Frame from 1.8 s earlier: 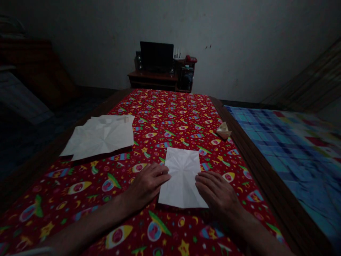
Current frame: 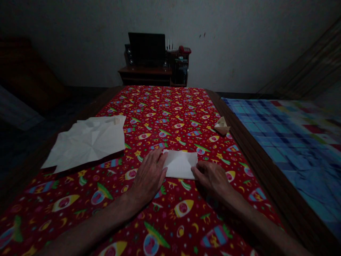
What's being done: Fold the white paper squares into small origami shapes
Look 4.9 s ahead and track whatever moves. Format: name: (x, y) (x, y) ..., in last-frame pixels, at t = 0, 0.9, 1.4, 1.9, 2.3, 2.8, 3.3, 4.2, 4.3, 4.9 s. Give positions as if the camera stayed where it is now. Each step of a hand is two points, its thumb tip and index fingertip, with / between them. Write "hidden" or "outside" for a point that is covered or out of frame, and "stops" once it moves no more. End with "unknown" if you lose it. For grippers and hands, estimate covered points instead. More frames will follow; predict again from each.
white paper sheet: (180, 164) (179, 164) (179, 163) (180, 164) (180, 165) (179, 164) (181, 158) (177, 166) (177, 167) (176, 159)
left hand: (165, 167)/(168, 154) (182, 182)/(190, 169) (184, 186)/(189, 170) (176, 190)/(183, 172) (157, 191)/(165, 175) (170, 189)/(177, 174) (157, 174)/(166, 164) (166, 179)/(178, 170) (167, 180)/(178, 171) (166, 160)/(165, 142)
right hand: (194, 168)/(199, 175) (195, 167)/(200, 176) (197, 171)/(192, 158) (193, 204)/(189, 177) (198, 198)/(193, 178) (192, 191)/(187, 176) (187, 175)/(182, 173) (194, 175)/(189, 159) (195, 181)/(186, 163) (188, 164)/(190, 171)

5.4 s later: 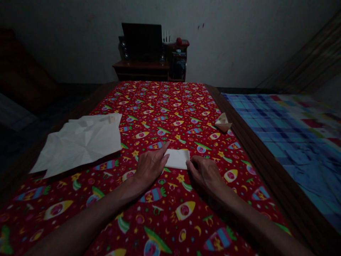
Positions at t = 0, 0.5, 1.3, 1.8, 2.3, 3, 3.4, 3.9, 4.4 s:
white paper sheet: (177, 159) (178, 157) (177, 158) (177, 158) (177, 159) (177, 159) (176, 169) (173, 171) (172, 168)
left hand: (167, 155)/(169, 142) (183, 179)/(187, 163) (168, 182)/(173, 167) (165, 180)/(170, 166) (165, 180)/(170, 167) (163, 179)/(169, 168) (165, 188)/(172, 176) (163, 196)/(168, 195) (164, 186)/(159, 191)
right hand: (190, 162)/(192, 169) (189, 161)/(192, 168) (190, 189)/(186, 168) (187, 186)/(184, 169) (196, 179)/(189, 170) (190, 160)/(190, 165) (186, 190)/(180, 187) (185, 189)/(180, 186) (183, 181)/(183, 183)

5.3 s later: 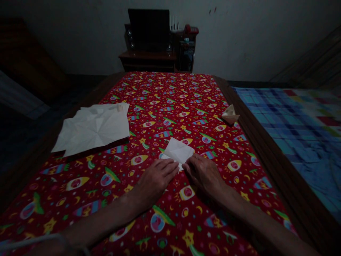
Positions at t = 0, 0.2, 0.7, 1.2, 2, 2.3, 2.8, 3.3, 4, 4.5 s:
white paper sheet: (177, 153) (177, 153) (177, 154) (178, 154) (176, 156) (184, 162) (191, 172) (189, 167) (186, 149) (184, 146)
left hand: (172, 177)/(181, 170) (167, 181)/(182, 171) (164, 182)/(182, 170) (164, 182)/(181, 171) (163, 183)/(170, 178) (169, 178)/(174, 173) (176, 176)/(186, 174) (180, 191)/(187, 176) (167, 164)/(182, 159) (169, 166)/(183, 158)
right hand: (186, 165)/(189, 170) (186, 164)/(189, 169) (193, 180)/(184, 169) (190, 179)/(182, 170) (188, 150)/(190, 150) (199, 158)/(197, 156) (200, 189)/(192, 190) (195, 199)/(184, 188) (188, 169)/(182, 165) (189, 154)/(192, 159)

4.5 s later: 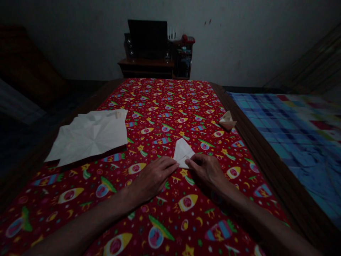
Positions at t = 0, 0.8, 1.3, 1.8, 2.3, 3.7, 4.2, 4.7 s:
left hand: (168, 174)/(182, 166) (165, 176)/(182, 166) (169, 176)/(183, 167) (161, 181)/(179, 169) (166, 177)/(180, 169) (181, 155)/(191, 145) (182, 152)/(184, 145) (184, 153)/(181, 148)
right hand: (188, 161)/(191, 166) (188, 160)/(192, 166) (183, 184)/(179, 164) (194, 188)/(191, 171) (184, 183)/(180, 165) (195, 164)/(200, 162) (196, 164)/(199, 165) (199, 164)/(199, 167)

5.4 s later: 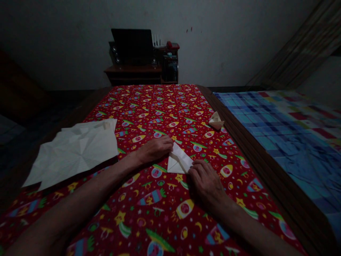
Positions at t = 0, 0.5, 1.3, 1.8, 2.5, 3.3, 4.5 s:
left hand: (171, 149)/(171, 154) (169, 157)/(179, 156) (167, 172)/(183, 166) (160, 164)/(174, 156) (166, 177)/(183, 170) (173, 154)/(174, 150) (167, 175)/(172, 171)
right hand: (192, 173)/(189, 175) (192, 175)/(188, 175) (191, 178)/(184, 166) (191, 194)/(186, 173) (183, 190)/(181, 169) (197, 182)/(191, 178) (189, 180)/(180, 172)

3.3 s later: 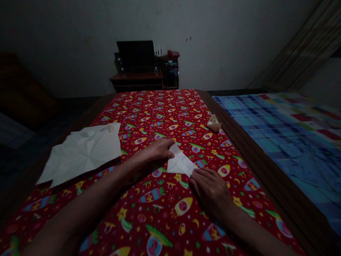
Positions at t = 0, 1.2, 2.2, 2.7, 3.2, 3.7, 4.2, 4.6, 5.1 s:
white paper sheet: (180, 162) (174, 164) (174, 163) (173, 163) (174, 162) (174, 161) (173, 163) (169, 163) (169, 162)
left hand: (173, 155)/(173, 151) (166, 174)/(172, 171) (161, 166)/(156, 171) (161, 165)/(162, 159) (167, 184)/(180, 170) (169, 187)/(176, 170) (152, 184)/(160, 170) (152, 177)/(160, 168) (152, 173)/(156, 174)
right hand: (195, 180)/(190, 177) (188, 179)/(179, 172) (187, 164)/(192, 168) (187, 163)/(193, 168) (188, 163)/(191, 164) (183, 190)/(178, 168) (191, 180)/(188, 169) (176, 172)/(176, 172) (177, 169)/(176, 169)

